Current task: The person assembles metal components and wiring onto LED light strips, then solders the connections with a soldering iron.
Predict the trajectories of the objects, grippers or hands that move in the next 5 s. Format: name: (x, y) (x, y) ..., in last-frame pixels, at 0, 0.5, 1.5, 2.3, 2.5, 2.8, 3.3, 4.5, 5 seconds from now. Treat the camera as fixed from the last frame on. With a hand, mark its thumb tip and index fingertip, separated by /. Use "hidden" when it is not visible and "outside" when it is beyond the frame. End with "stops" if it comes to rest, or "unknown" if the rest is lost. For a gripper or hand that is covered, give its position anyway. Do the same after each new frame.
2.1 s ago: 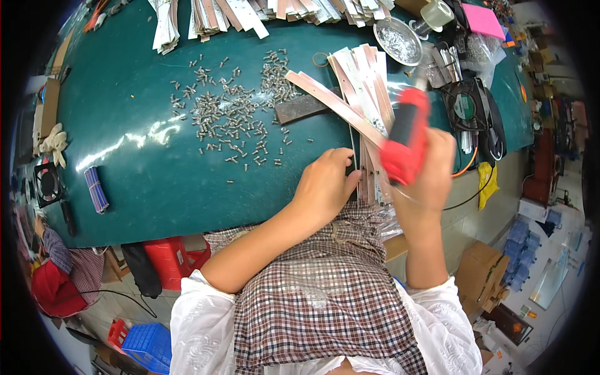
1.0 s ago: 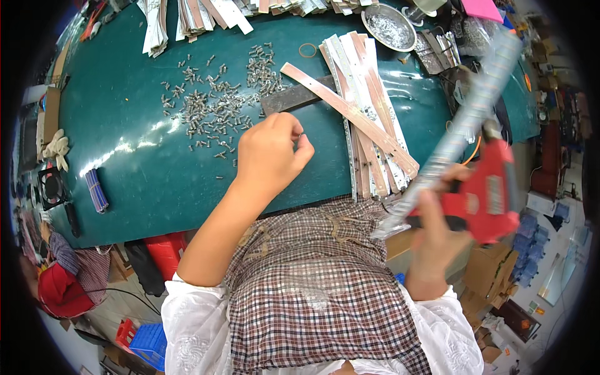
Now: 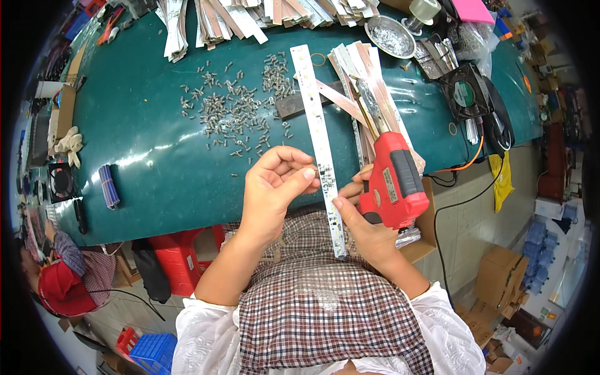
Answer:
red soldering gun: (392, 176) (391, 191) (386, 195) (381, 198) (380, 196) (376, 188) (413, 225) (388, 220) (398, 223)
white LED strip: (322, 152) (323, 169) (320, 166) (319, 166) (317, 163) (314, 159) (305, 150) stops
small metal component: (317, 169) (315, 185) (312, 183) (309, 176) (307, 171) (303, 164) (298, 153) stops
left hand: (309, 171)/(306, 160) (307, 182)/(303, 170) (305, 184)/(299, 172) (306, 178)/(304, 168) (310, 176)/(310, 171) (310, 165)/(310, 163) (290, 158)/(290, 144) (296, 158)/(301, 145) (296, 159)/(302, 145)
right hand: (335, 203)/(358, 174) (333, 218)/(356, 189) (328, 221)/(349, 194) (330, 212)/(340, 199) (330, 211)/(340, 194) (333, 203)/(350, 183) (372, 243)/(371, 230) (360, 237)/(364, 236) (366, 240)/(372, 238)

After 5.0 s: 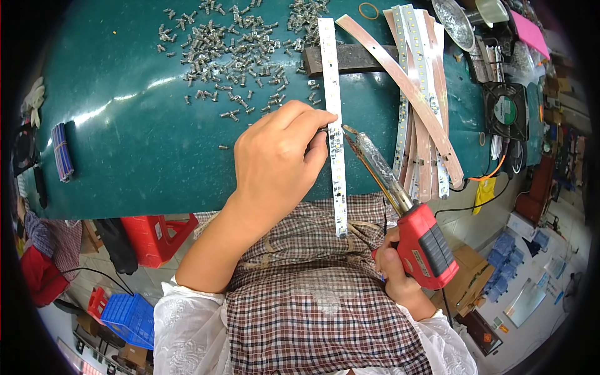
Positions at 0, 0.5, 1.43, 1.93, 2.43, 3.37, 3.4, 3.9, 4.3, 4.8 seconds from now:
red soldering gun: (420, 236) (415, 233) (435, 96) (562, 199) (506, 231) (445, 222) (442, 220) (407, 182) (411, 183) (412, 183)
white LED strip: (336, 128) (339, 129) (346, 131) (347, 132) (243, 106) (114, 138) stops
white LED strip: hidden hidden hidden (542, 144) (479, 162) (387, 162) (383, 162) (336, 150) (342, 145) (342, 141)
small metal component: (323, 130) hidden hidden hidden hidden (107, 126) stops
small metal component: hidden hidden hidden hidden hidden hidden hidden (321, 170) (332, 161) (333, 157)
right hand: (381, 249)/(387, 246) (378, 246)/(384, 249) (427, 124)/(456, 101) (521, 163)/(539, 162) (434, 217)/(481, 203) (366, 236)/(398, 212) (365, 234)/(397, 210) (333, 212)/(362, 178) (334, 209)/(365, 175) (335, 207)/(364, 175)

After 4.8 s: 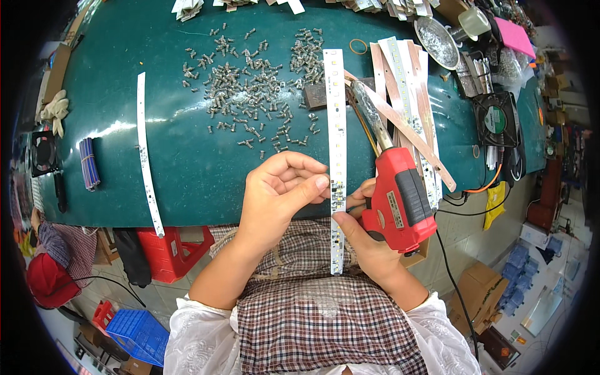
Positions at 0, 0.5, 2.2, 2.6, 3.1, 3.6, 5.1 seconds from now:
red soldering gun: (399, 195) (388, 197) (398, 240) (440, 249) (467, 177) (428, 120) (441, 183)
white LED strip: (337, 163) (335, 163) (324, 153) (325, 153) (326, 152) (319, 147) (147, 157)
copper-backed white LED strip: (400, 123) (400, 123) (400, 123) (400, 123) (400, 123) (389, 99) (372, 149)
small metal component: (329, 176) hidden (313, 154) (314, 154) (315, 155) (307, 157) (134, 147)
left hand: (322, 177)/(320, 167) (325, 172)/(324, 164) (309, 160)/(317, 145) unknown
right hand: (334, 220)/(357, 190) (331, 213)/(347, 197) (365, 260)/(368, 244) (403, 257)/(405, 242) (438, 181)/(457, 163) (426, 142)/(442, 121) (371, 204)/(403, 177)

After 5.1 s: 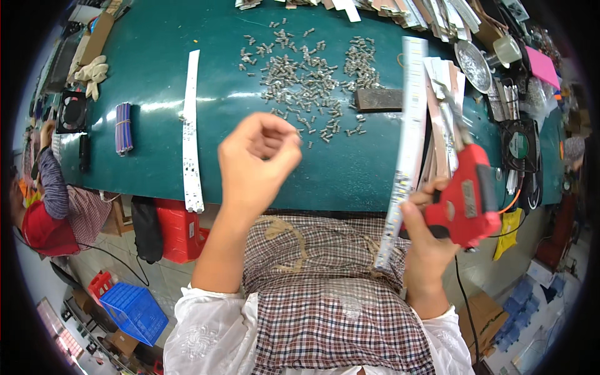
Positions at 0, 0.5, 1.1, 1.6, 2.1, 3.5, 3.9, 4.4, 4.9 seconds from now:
red soldering gun: (467, 192) (432, 184) (431, 190) (432, 193) (426, 197) (420, 247) (420, 247) (425, 252) (421, 249)
copper-backed white LED strip: (409, 155) (368, 158) (372, 163) (374, 162) (371, 160) (367, 155) stops
small metal component: (299, 138) (358, 177) (361, 171) (364, 171) hidden (357, 156) stops
left hand: (293, 136)/(288, 132) (350, 175)/(348, 166) (356, 171)/(356, 158) (358, 172)/(359, 158) (358, 171)/(359, 161) (351, 160)/(362, 147) stops
right hand: (402, 205)/(433, 183) (371, 206)/(399, 180) (370, 209)/(398, 182) (370, 209)/(398, 183) (367, 210)/(389, 187) (386, 262)/(391, 250) (385, 263)/(390, 248) (389, 264)/(393, 250) (390, 257)/(394, 260)

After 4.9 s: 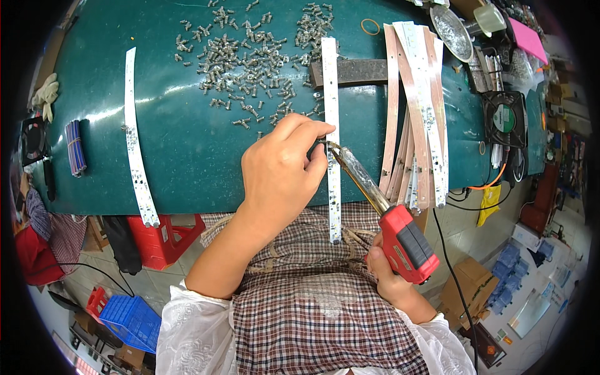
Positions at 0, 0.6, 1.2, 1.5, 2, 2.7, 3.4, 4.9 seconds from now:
red soldering gun: (403, 236) (508, 223) (388, 83) (416, 81) (553, 201) (459, 170) (426, 171) (426, 201)
copper-backed white LED strip: (333, 140) (333, 141) (321, 135) (151, 135) (136, 136) stops
white LED strip: hidden hidden hidden (401, 127) (506, 171) (386, 158) (359, 160) (334, 138)
left hand: (317, 148)/(328, 131) (324, 159)/(332, 131) (319, 161)/(318, 118) (159, 137)/(142, 101) (139, 125)/(127, 103) (234, 103)/(230, 93) (339, 181)/(332, 165) (320, 141)/(318, 123)
right hand: (370, 248)/(375, 250) (463, 208)/(488, 190) (395, 123)/(417, 103) (413, 124)/(434, 96) (488, 200)/(525, 173) (385, 200)/(415, 164) (358, 201)/(383, 170) (371, 213)/(395, 191)

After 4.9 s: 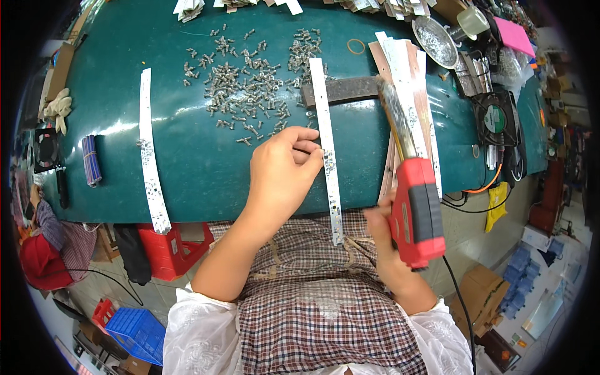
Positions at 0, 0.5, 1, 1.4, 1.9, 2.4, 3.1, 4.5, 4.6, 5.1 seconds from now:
red soldering gun: (416, 204) (400, 238) (398, 234) (400, 237) (494, 213) (399, 100) (540, 187) (415, 174) stops
white LED strip: (328, 152) (327, 150) (326, 150) (326, 149) (327, 151) (309, 146) (144, 154) stops
white LED strip: hidden hidden hidden hidden hidden hidden (486, 144) (344, 161) stops
small metal component: hidden (318, 150) (317, 149) (318, 150) (319, 151) (308, 151) (139, 144) hidden hidden hidden
left hand: (315, 154)/(313, 139) (314, 157)/(319, 141) (313, 157)/(320, 140) (314, 157)/(320, 140) (318, 161)/(322, 143) (317, 171)/(312, 136) (151, 153)/(140, 128) (323, 175)/(322, 165) (325, 175)/(322, 163) (326, 172)/(324, 160)
right hand: (364, 219)/(385, 197) (366, 258)/(370, 244) (364, 256)/(368, 242) (366, 258)/(370, 243) (441, 207)/(464, 184) (402, 135)/(421, 108) (476, 181)/(507, 163) (348, 203)/(376, 172) (352, 201)/(378, 170) (347, 205)/(376, 173)

